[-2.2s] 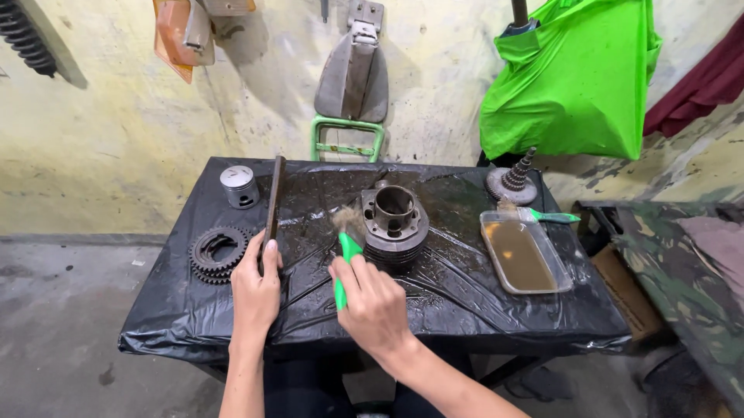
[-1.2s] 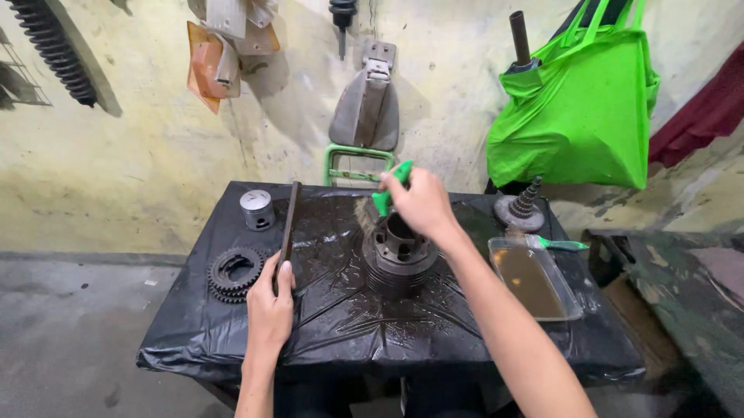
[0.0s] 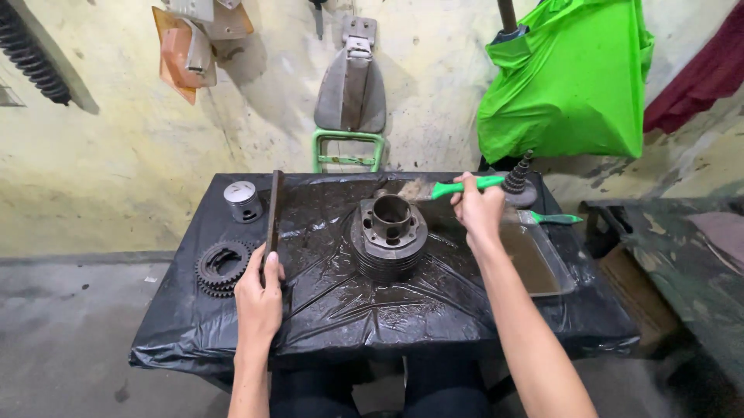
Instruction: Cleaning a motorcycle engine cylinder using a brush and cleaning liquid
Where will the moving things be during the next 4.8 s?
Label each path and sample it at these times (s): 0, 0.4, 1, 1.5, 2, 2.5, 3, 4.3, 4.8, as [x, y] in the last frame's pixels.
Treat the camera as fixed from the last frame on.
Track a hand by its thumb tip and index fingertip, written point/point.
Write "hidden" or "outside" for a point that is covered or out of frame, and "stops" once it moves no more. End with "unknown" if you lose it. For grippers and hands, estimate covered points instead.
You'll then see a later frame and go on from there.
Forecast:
green-handled paintbrush: [451, 188] [493, 238] [424, 190] [442, 189] [407, 168] [352, 187] [344, 216] [355, 191] [377, 229]
right hand: [466, 175]/[453, 181] [517, 231]/[501, 235] [435, 181]/[426, 189] [456, 176]/[445, 183] [412, 150]/[406, 158] [343, 188]/[346, 190] [338, 218]/[342, 219] [348, 181]/[350, 189] [385, 223]/[374, 230]

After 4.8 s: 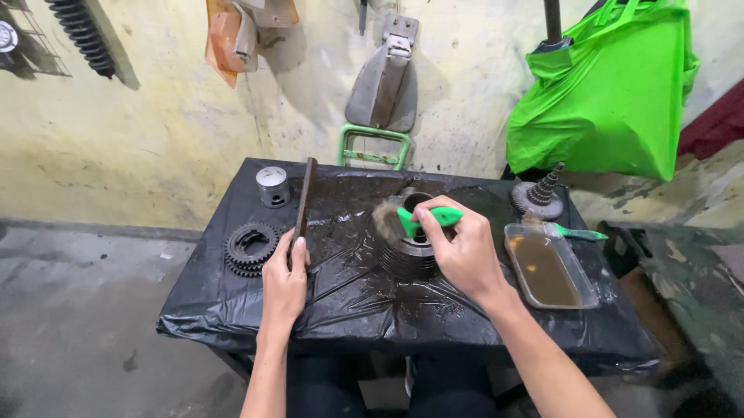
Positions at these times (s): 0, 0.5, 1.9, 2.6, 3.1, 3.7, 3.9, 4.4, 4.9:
green-handled paintbrush: [413, 218] [443, 240] [434, 249] [491, 272] [486, 259] [506, 222] [497, 229] [499, 217] [495, 220]
left hand: [298, 241]/[308, 232] [299, 241]/[306, 232] [300, 242]/[305, 240] [300, 243]/[307, 251] [300, 242]/[306, 234] stops
right hand: [422, 213]/[410, 219] [446, 247]/[436, 247] [446, 260]/[436, 258] [513, 273]/[500, 276] [518, 248]/[497, 254] [535, 210]/[515, 217] [527, 217]/[506, 225] [527, 204]/[507, 212] [518, 207]/[498, 218]

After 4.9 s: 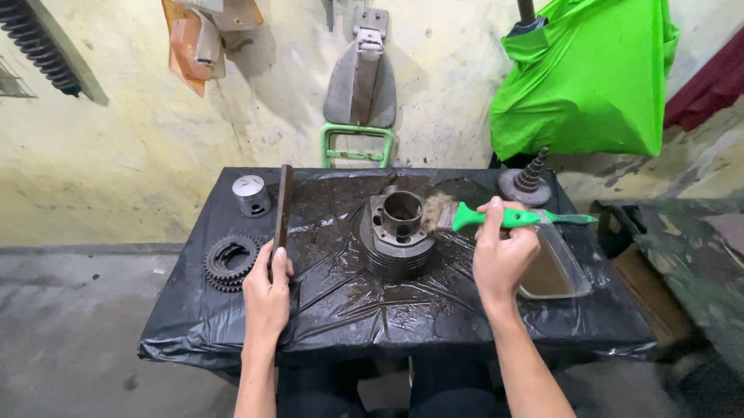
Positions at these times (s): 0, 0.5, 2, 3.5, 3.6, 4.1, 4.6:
green-handled paintbrush: [475, 216] [473, 229] [473, 188] [379, 162] [371, 164] [362, 163] [349, 173]
right hand: [498, 201]/[479, 214] [496, 208]/[478, 226] [495, 175]/[478, 182] [372, 139]/[381, 156] [363, 138]/[372, 155] [353, 151]/[366, 157] [340, 170]/[349, 173]

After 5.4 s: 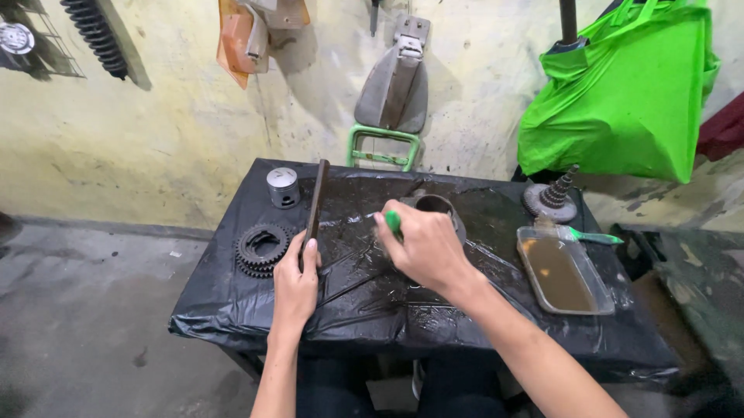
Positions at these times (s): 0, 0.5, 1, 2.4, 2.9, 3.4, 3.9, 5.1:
green-handled paintbrush: [388, 226] [396, 226] [388, 219] [514, 282] [506, 276] [509, 267] [521, 213] [448, 181]
left hand: [310, 243]/[319, 234] [310, 243]/[318, 235] [310, 242]/[319, 234] [311, 243]/[318, 254] [310, 244]/[316, 246] [309, 245]/[317, 236] stops
right hand: [377, 221]/[385, 229] [388, 220]/[393, 226] [375, 219]/[382, 221] [533, 283]/[518, 290] [536, 271]/[516, 279] [544, 258]/[520, 265] [552, 198]/[530, 208] [463, 160]/[454, 173]

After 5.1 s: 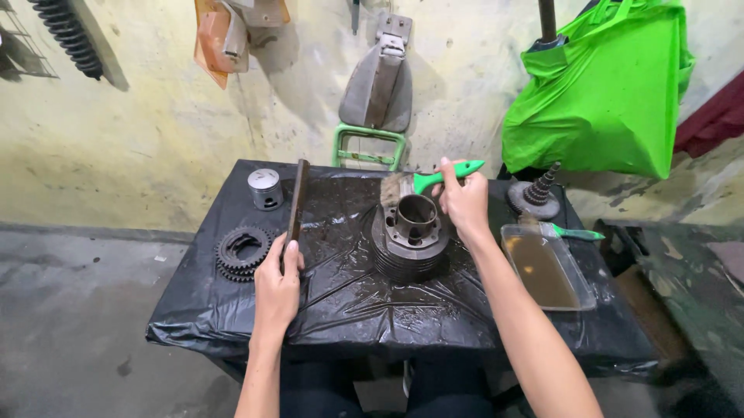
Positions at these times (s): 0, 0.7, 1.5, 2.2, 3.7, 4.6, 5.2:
green-handled paintbrush: [429, 180] [470, 198] [496, 265] [509, 246] [469, 172] [365, 182] [354, 208]
left hand: [291, 246]/[301, 237] [290, 247]/[299, 239] [288, 245]/[296, 265] [284, 248]/[294, 240] stops
right hand: [444, 159]/[435, 172] [490, 183]/[477, 192] [529, 253]/[511, 264] [541, 233]/[522, 243] [478, 140]/[480, 161] [352, 178]/[366, 177] [340, 211]/[346, 205]

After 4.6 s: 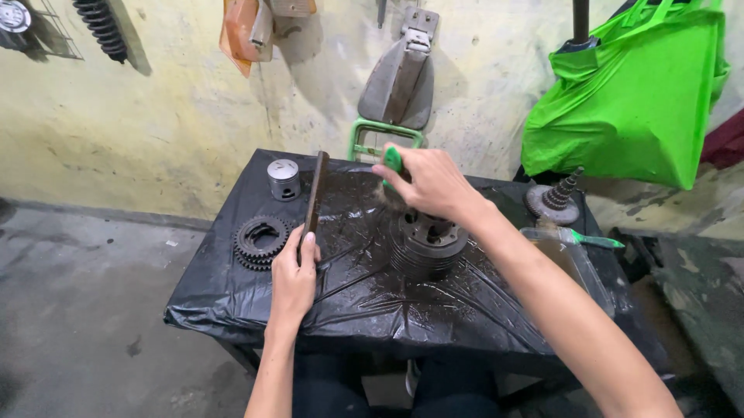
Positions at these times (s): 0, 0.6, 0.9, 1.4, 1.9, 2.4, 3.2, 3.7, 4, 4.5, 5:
green-handled paintbrush: [389, 176] [377, 203] [376, 191] [387, 203] [451, 262] [458, 258] [399, 274] [413, 271] [450, 280] [418, 290] [457, 284]
left hand: [308, 237]/[318, 230] [306, 237]/[317, 228] [305, 238]/[314, 229] [304, 238]/[313, 229] [303, 240]/[313, 232] [302, 240]/[313, 232] [307, 239]/[316, 252] [306, 238]/[313, 254] stops
right hand: [377, 171]/[390, 171] [364, 204]/[369, 199] [368, 192]/[375, 189] [374, 199]/[384, 202] [469, 244]/[456, 257] [486, 244]/[468, 253] [395, 286]/[404, 286] [412, 285]/[421, 285] [451, 291]/[459, 298] [419, 305]/[426, 303] [466, 297]/[474, 301]

